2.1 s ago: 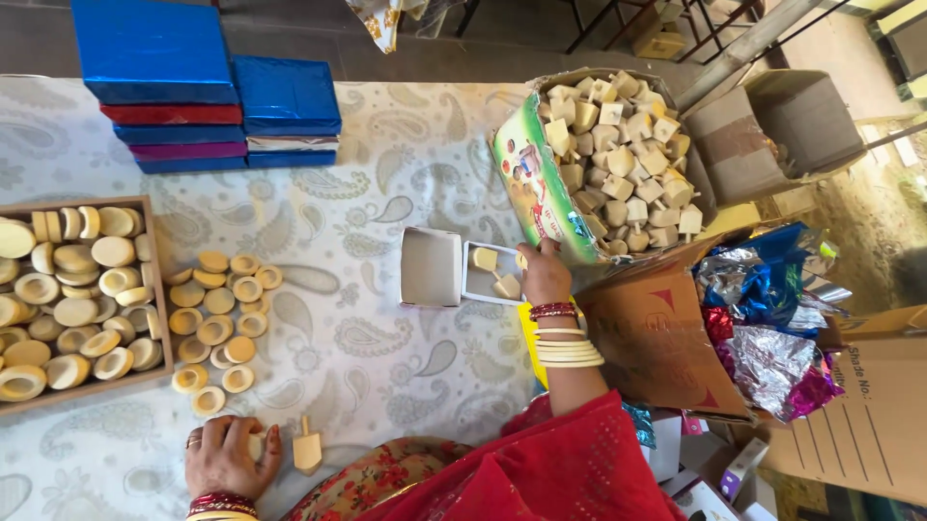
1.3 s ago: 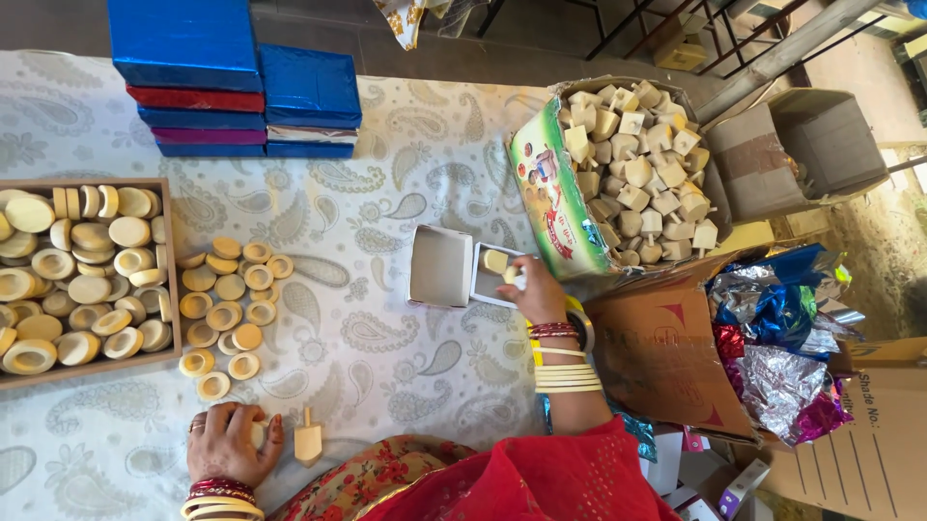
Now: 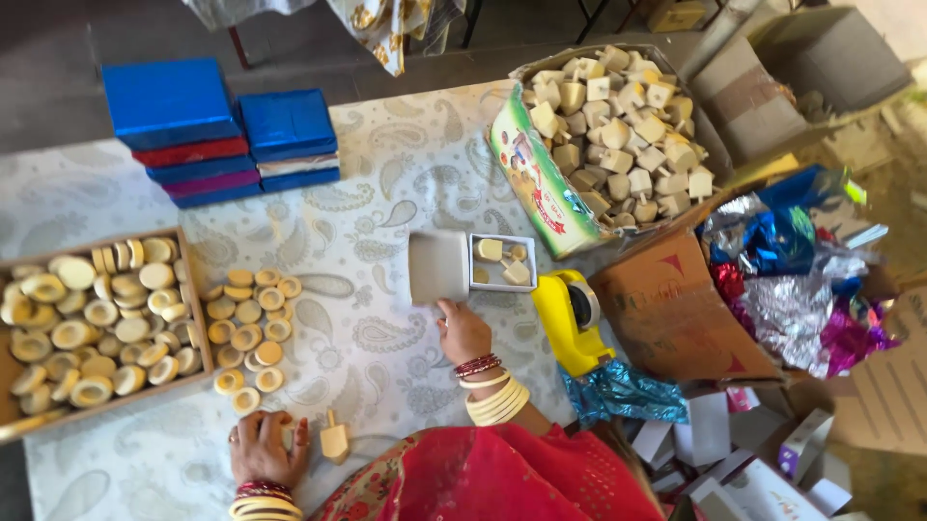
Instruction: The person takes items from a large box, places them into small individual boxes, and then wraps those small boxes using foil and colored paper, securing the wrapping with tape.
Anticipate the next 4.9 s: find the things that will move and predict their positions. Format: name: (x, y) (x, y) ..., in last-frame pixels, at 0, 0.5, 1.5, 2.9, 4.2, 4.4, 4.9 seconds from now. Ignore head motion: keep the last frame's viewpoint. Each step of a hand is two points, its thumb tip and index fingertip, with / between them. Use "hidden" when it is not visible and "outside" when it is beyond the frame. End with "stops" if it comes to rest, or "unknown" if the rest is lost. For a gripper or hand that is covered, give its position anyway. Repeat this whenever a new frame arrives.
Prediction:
printed cardboard box lid: (439, 268) (347, 367) (399, 352) (419, 332) (428, 328) (420, 333) (420, 333)
small white box base: (503, 263) (503, 263) (426, 307) hidden hidden hidden hidden
white wiping cloth: (503, 304) (457, 322) hidden (424, 330) (423, 345) (448, 298) (452, 297)
wooden spinning top: (517, 252) (517, 252) (430, 297) hidden hidden hidden hidden
left hand: (304, 421)/(286, 420) (391, 412)/(374, 380) (335, 379)/(347, 358) (423, 377)/(357, 314) (415, 375)/(381, 315) stops
right hand: (437, 322)/(441, 305) (451, 320)/(452, 288) (438, 371)/(430, 351) (439, 325)/(438, 298) (432, 357)/(419, 351) (446, 319)/(438, 305) (457, 317)/(446, 307)

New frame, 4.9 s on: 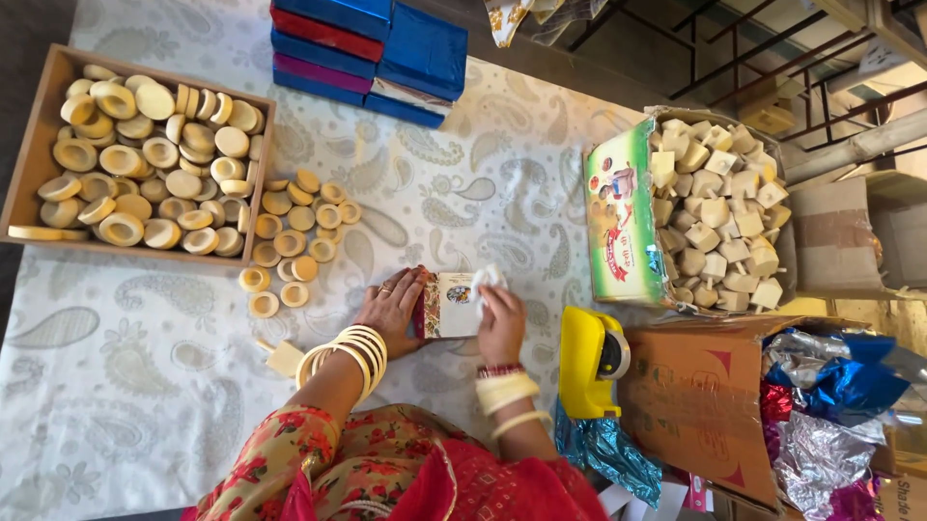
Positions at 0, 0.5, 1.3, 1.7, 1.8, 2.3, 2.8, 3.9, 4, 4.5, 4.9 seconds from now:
printed cardboard box lid: (448, 304) (447, 304) (454, 284) (439, 296) (437, 297) (438, 311) (439, 312) (437, 314) (437, 312) stops
white wiping cloth: (488, 282) hidden hidden (464, 322) (461, 330) (479, 307) (481, 358) (436, 295) (434, 315) (429, 303) (443, 282)
left hand: (429, 341)/(421, 271) (424, 342)/(430, 281) (427, 353)/(421, 291) (426, 339)/(436, 279) (418, 342)/(453, 286) (417, 349)/(452, 295) (412, 342)/(432, 289) (399, 349)/(394, 283) (392, 343)/(396, 283) stops
right hand: (484, 303)/(478, 289) (466, 276)/(456, 262) (452, 318)/(483, 300) (453, 323)/(469, 320) (453, 322)/(468, 323) (472, 315)/(480, 310) (483, 343)/(484, 343) (396, 351)/(410, 296) (399, 376)/(405, 322) (389, 360)/(405, 304) (395, 334)/(423, 284)

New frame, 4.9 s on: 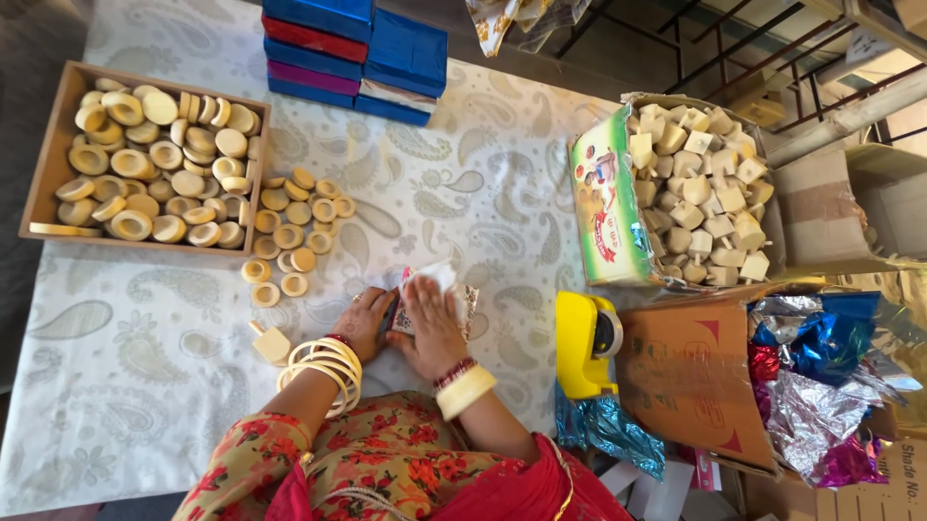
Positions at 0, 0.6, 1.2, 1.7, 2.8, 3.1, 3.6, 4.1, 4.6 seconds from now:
printed cardboard box lid: (437, 304) (439, 309) (442, 304) (434, 305) (427, 305) (425, 310) (435, 308) (442, 325) (464, 314)
white wiping cloth: (437, 279) (437, 309) (438, 297) (430, 283) (450, 291) (444, 280) (460, 317) (460, 319) (481, 334)
left hand: (389, 337)/(394, 289) (393, 336)/(400, 291) (394, 332)/(397, 293) (402, 328)/(392, 285) (431, 338)/(405, 288) (412, 361)/(448, 291) (450, 353)/(418, 282) (412, 343)/(469, 304) (463, 350)/(458, 283)
right hand: (392, 331)/(418, 282) (403, 376)/(413, 323) (396, 360)/(410, 308) (410, 320)/(395, 289) (452, 309)/(456, 282) (449, 310)/(447, 288) (462, 335)/(470, 310) (464, 333)/(466, 324) (483, 351)/(481, 349)

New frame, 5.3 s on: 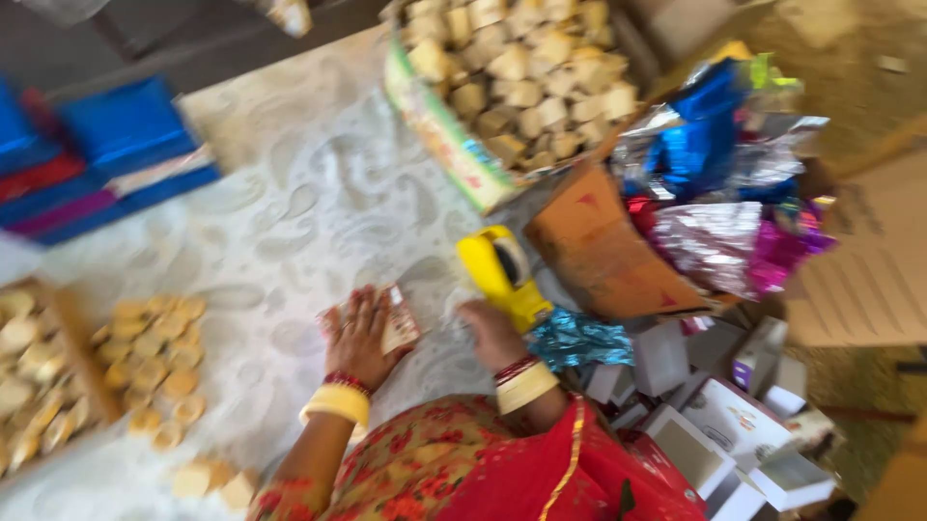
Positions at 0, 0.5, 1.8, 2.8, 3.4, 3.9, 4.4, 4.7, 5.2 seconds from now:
pink and silver foil sheet: (782, 252) (782, 252) (759, 252) (441, 308) (399, 343) (373, 334) (356, 333) (356, 331) (357, 324)
left hand: (413, 347)/(380, 295) (409, 344)/(380, 295) (396, 349)/(370, 298) (371, 308)/(378, 295) (315, 318)/(320, 318) (308, 325)/(298, 311) (411, 355)/(388, 295) (412, 350)/(384, 295) (384, 374)/(351, 326)
right hand: (475, 329)/(460, 312) (657, 239)/(662, 217) (686, 282)/(690, 282) (435, 417)/(433, 403) (438, 428)/(439, 417) (421, 414)/(418, 405) (425, 335)/(432, 334) (438, 349)/(439, 348) (439, 329)/(437, 331)

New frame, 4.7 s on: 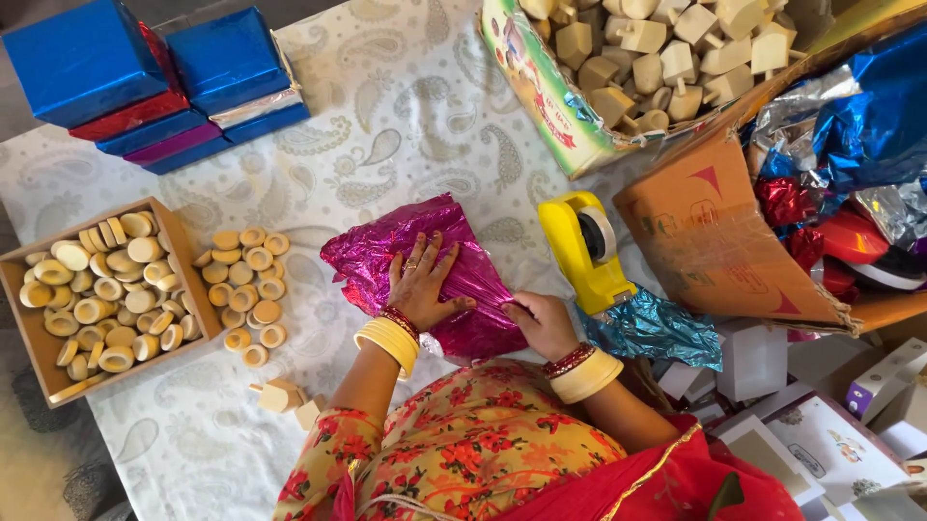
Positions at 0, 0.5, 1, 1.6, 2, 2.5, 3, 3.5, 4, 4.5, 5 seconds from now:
printed cardboard box lid: hidden hidden (450, 287) (436, 295) (471, 291) (502, 262) (423, 274) (431, 272) (426, 245) hidden hidden
pink and silver foil sheet: (423, 276) (425, 270) (406, 272) (357, 264) (389, 277) (392, 265) (422, 271) (423, 248) (417, 252) (427, 254) (431, 251)
left hand: (477, 305)/(455, 243) (447, 324)/(419, 271) (336, 275)/(357, 245) (319, 307)/(284, 313) (397, 356)/(398, 298) (425, 330)/(433, 314) (453, 349)/(452, 337) (435, 311)/(436, 311) (397, 272)/(383, 265) (400, 265)/(384, 263) (395, 262)/(383, 257)
right hand: (503, 308)/(505, 307) (507, 287)/(504, 289) (501, 252)/(475, 244) (458, 323)/(418, 259) (487, 316)/(461, 255) (507, 299)/(516, 228) (444, 305)/(420, 242) (467, 320)/(457, 279) (472, 245)/(463, 237) (470, 233)/(467, 221) (424, 314)/(406, 269)

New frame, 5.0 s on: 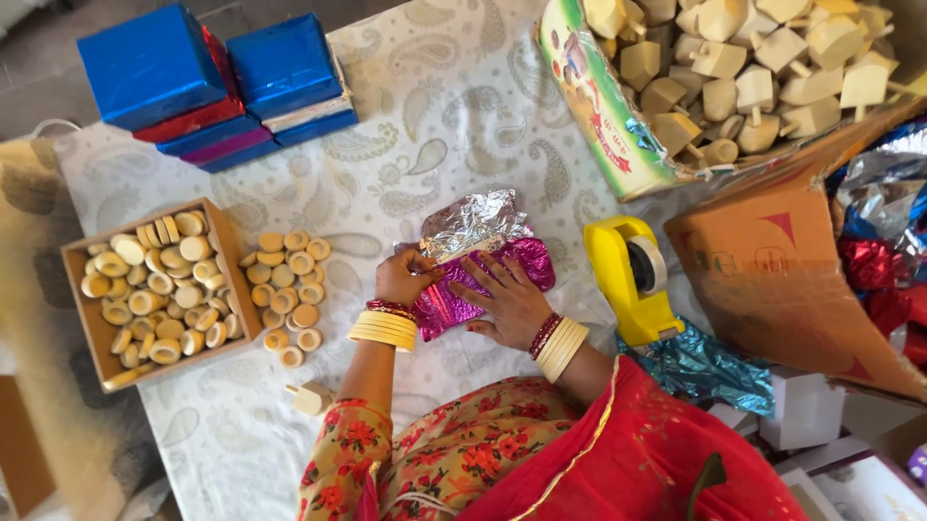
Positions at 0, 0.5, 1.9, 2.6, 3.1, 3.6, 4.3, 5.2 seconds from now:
left hand: (439, 271)/(427, 264) (442, 230)/(430, 220) (438, 273)/(451, 268) (439, 277)/(449, 273) (432, 293)/(442, 278) (475, 308)/(471, 278) (472, 305)/(468, 274) (471, 307)/(461, 267)
right hand: (465, 329)/(450, 283) (463, 330)/(448, 281) (481, 234)/(472, 232) (488, 286)/(469, 271) (491, 281)/(479, 271) (500, 280)/(484, 263) (526, 210)/(514, 202) (531, 231)/(529, 225)

